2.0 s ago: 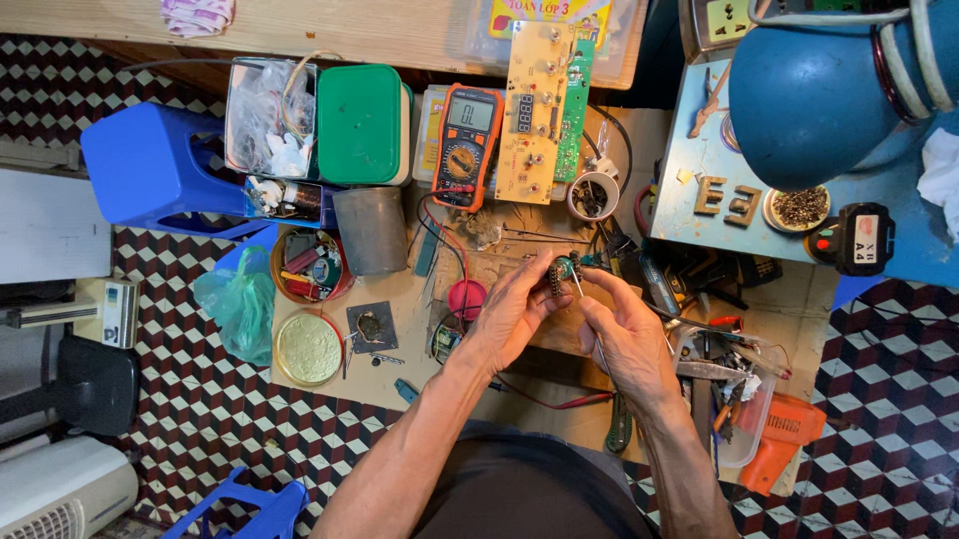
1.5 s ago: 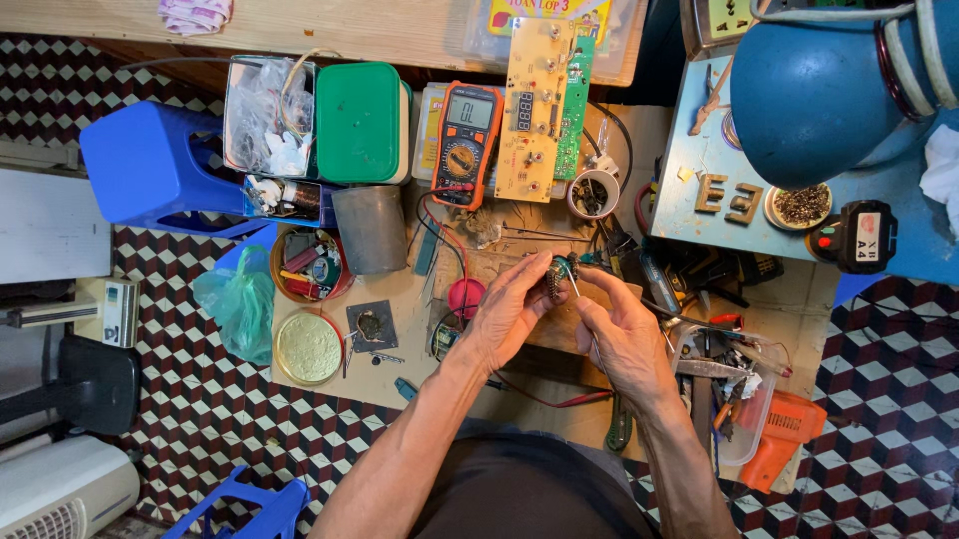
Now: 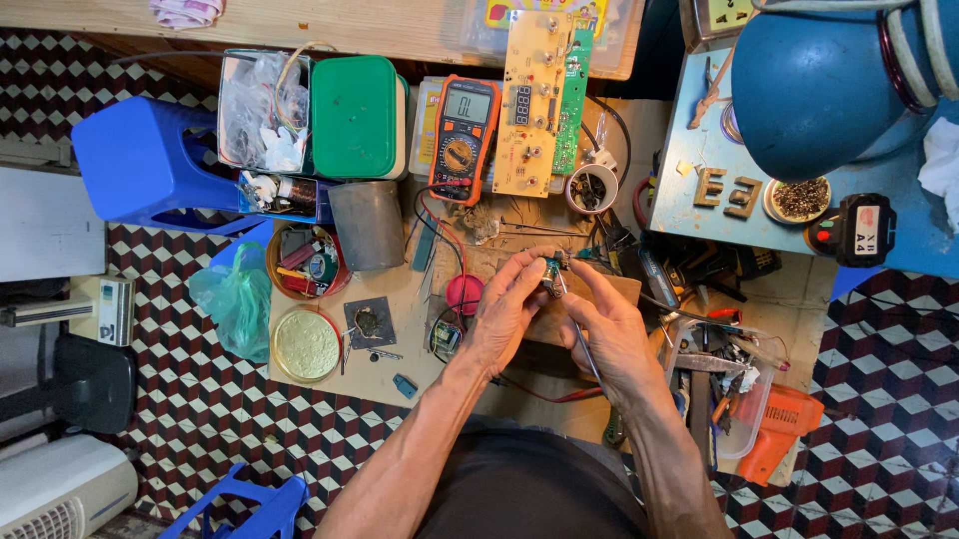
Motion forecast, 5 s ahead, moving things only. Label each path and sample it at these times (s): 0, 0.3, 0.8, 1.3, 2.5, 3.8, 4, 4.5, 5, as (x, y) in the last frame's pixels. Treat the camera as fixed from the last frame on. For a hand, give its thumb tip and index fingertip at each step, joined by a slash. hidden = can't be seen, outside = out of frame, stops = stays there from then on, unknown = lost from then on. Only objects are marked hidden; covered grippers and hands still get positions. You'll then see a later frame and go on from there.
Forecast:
bent white wire with bare ends: (583, 344) (579, 344) (576, 348) (576, 350) (591, 324) (583, 296) (581, 296) (579, 294) (734, 312)
left hand: (537, 265)/(550, 255) (541, 269)/(552, 259) (536, 272)/(543, 260) (536, 275)/(543, 264) (534, 260)/(544, 264) (536, 251)/(556, 262) (530, 248)/(553, 262) stops
right hand: (570, 295)/(569, 263) (568, 294)/(571, 264) (564, 295)/(577, 268) (567, 298)/(561, 277) (595, 304)/(587, 283) (596, 306)/(589, 292) (598, 308)/(589, 294) (594, 309)/(587, 292) (690, 330)/(660, 305)

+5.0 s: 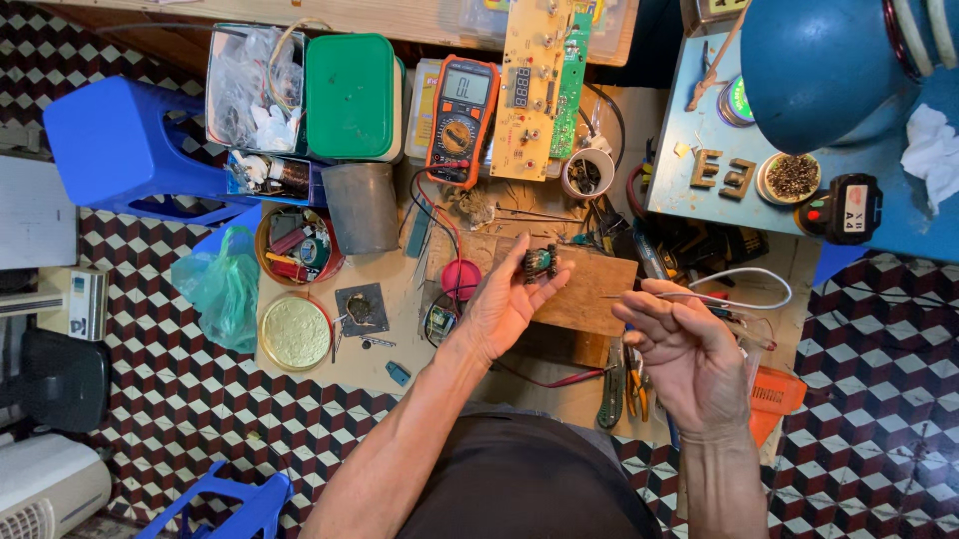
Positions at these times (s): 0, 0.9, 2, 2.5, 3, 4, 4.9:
small transformer coil with green tape: (538, 264) (573, 259) (550, 271) (560, 273) (567, 280) stops
bent white wire with bare ends: (727, 293) (729, 320) (657, 274) (661, 284) (668, 287) (668, 293) (646, 308)
left hand: (521, 234)/(544, 244) (587, 264)/(585, 233) (560, 287)/(548, 254) (580, 291)/(552, 245) (590, 296)/(559, 260) stops
right hand: (684, 312)/(654, 288) (666, 305)/(658, 292) (598, 263)/(597, 258) (599, 273)/(598, 268) (605, 279)/(605, 274) (605, 283)/(609, 275) (595, 288)/(595, 282)

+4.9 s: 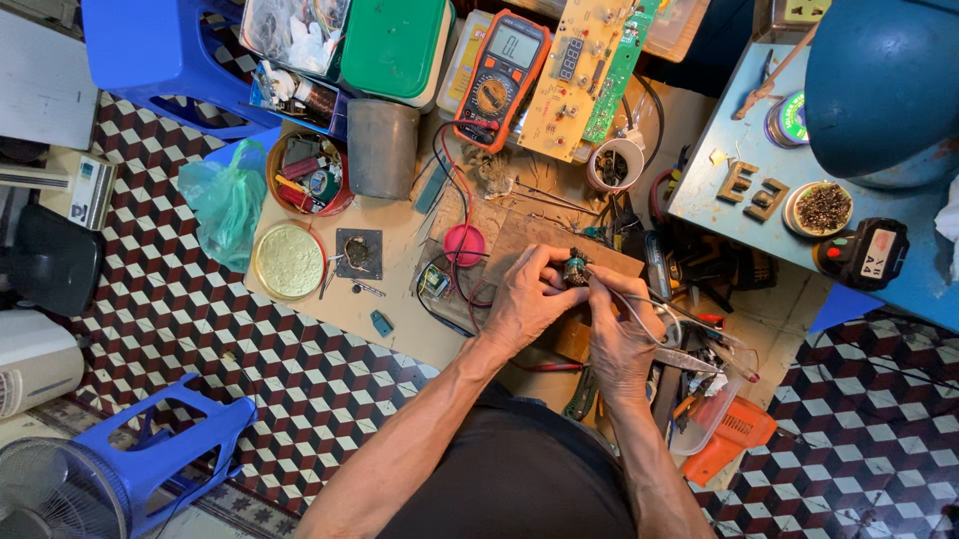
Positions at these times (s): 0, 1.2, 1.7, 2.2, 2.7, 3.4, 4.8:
small transformer coil with green tape: (574, 271) (573, 267) (575, 270) (575, 272) (574, 272) (575, 266) (595, 259)
bent white wire with bare ends: (641, 314) (614, 340) (651, 327) (655, 328) (652, 329) (604, 349) (684, 336)
left hand: (587, 290)/(568, 254) (585, 290)/(573, 255) (590, 292)/(572, 254) (585, 296)/(571, 256) (584, 298)/(571, 258) (580, 293)/(572, 253) (601, 282)/(600, 242)
right hand: (596, 283)/(597, 277) (587, 291)/(582, 266) (612, 288)/(609, 274) (614, 287)/(607, 278) (609, 286)/(603, 278) (581, 295)/(581, 272) (644, 281)/(628, 264)

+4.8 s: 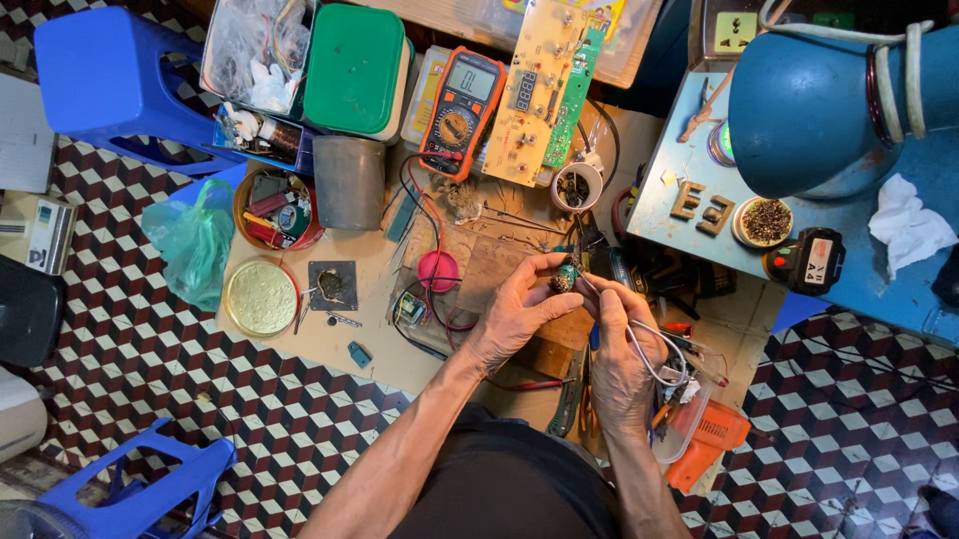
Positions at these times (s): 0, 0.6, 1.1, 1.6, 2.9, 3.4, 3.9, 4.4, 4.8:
small transformer coil with green tape: (565, 277) (567, 280) (571, 287) (509, 278) (497, 272) (513, 277) (540, 279) stops
bent white wire with bare ends: (653, 347) (664, 340) (666, 346) (635, 311) (576, 412) (590, 370) (560, 309) (551, 306) (551, 302)
left hand: (571, 300)/(569, 260) (577, 305)/(570, 259) (584, 324)/(574, 271) (527, 301)/(514, 259) (495, 288)/(487, 246) (514, 279)/(518, 249) (550, 295)/(558, 251) (538, 295)/(551, 257) (532, 281)/(549, 260)
right hand: (612, 296)/(596, 280) (625, 294)/(610, 282) (627, 302)/(614, 295) (658, 303)/(639, 312) (591, 367)/(630, 308) (590, 350)/(581, 324) (561, 317)/(576, 283) (550, 310)/(553, 285) (551, 307)/(556, 284)

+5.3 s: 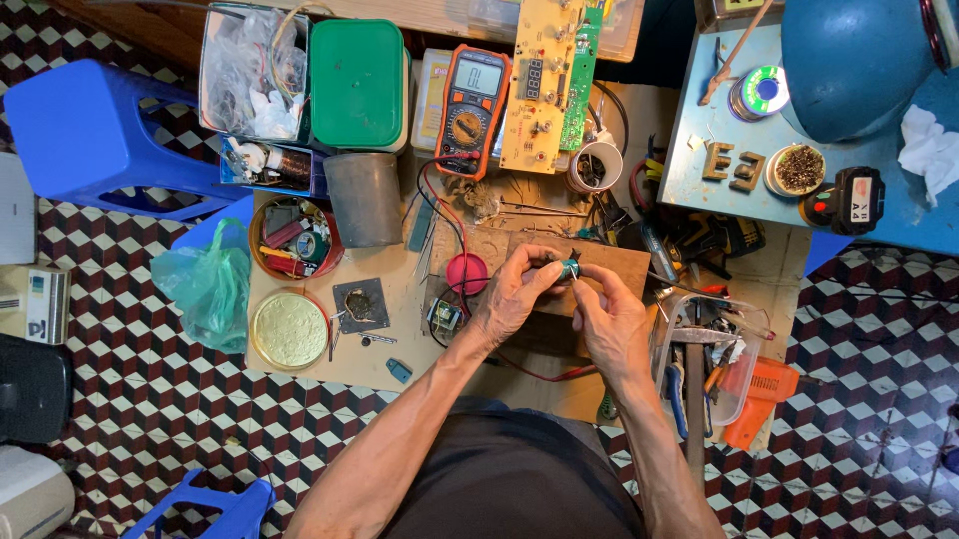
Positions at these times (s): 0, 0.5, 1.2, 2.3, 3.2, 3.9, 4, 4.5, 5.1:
left hand: (560, 260)/(564, 251) (562, 267)/(563, 253) (560, 268)/(553, 251) (549, 263)/(551, 253) (548, 260)/(550, 251) (554, 261)/(554, 251) (555, 261)/(557, 249) (565, 284)/(562, 246) (568, 292)/(554, 250)

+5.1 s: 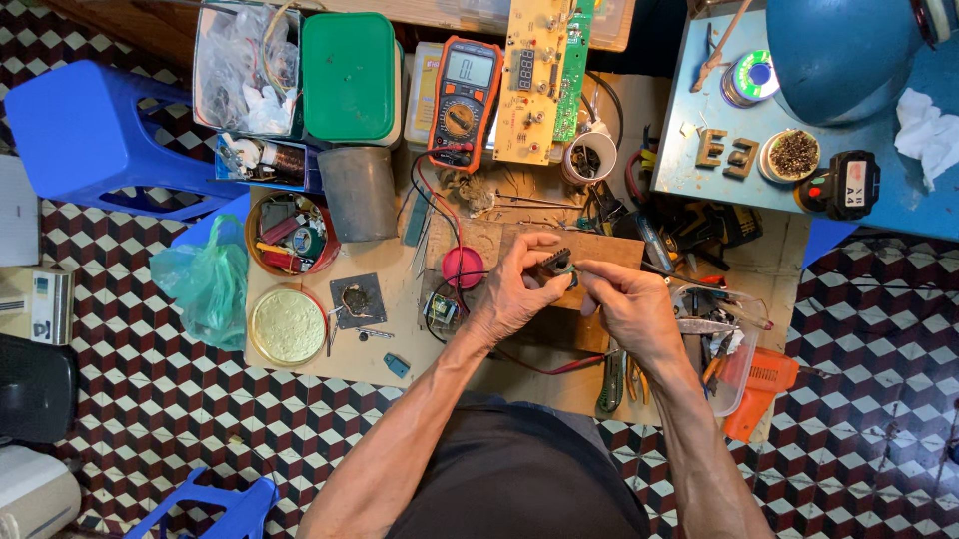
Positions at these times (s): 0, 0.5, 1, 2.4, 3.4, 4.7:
small transformer coil with green tape: (556, 265) (550, 264) (554, 259) (553, 260) (543, 261) (557, 239)
bent white wire with bare ends: (578, 274) (588, 263) (581, 263) hidden hidden (630, 262)
left hand: (565, 284)/(550, 243) (554, 267)/(554, 242) (564, 274)/(562, 246) (564, 276)/(564, 245) (541, 268)/(538, 228) (541, 239)/(551, 218)
right hand: (589, 276)/(579, 265) (593, 271)/(587, 253) (578, 271)/(582, 261) (579, 262)/(575, 263) (640, 256)/(637, 263) (584, 261)/(592, 240)

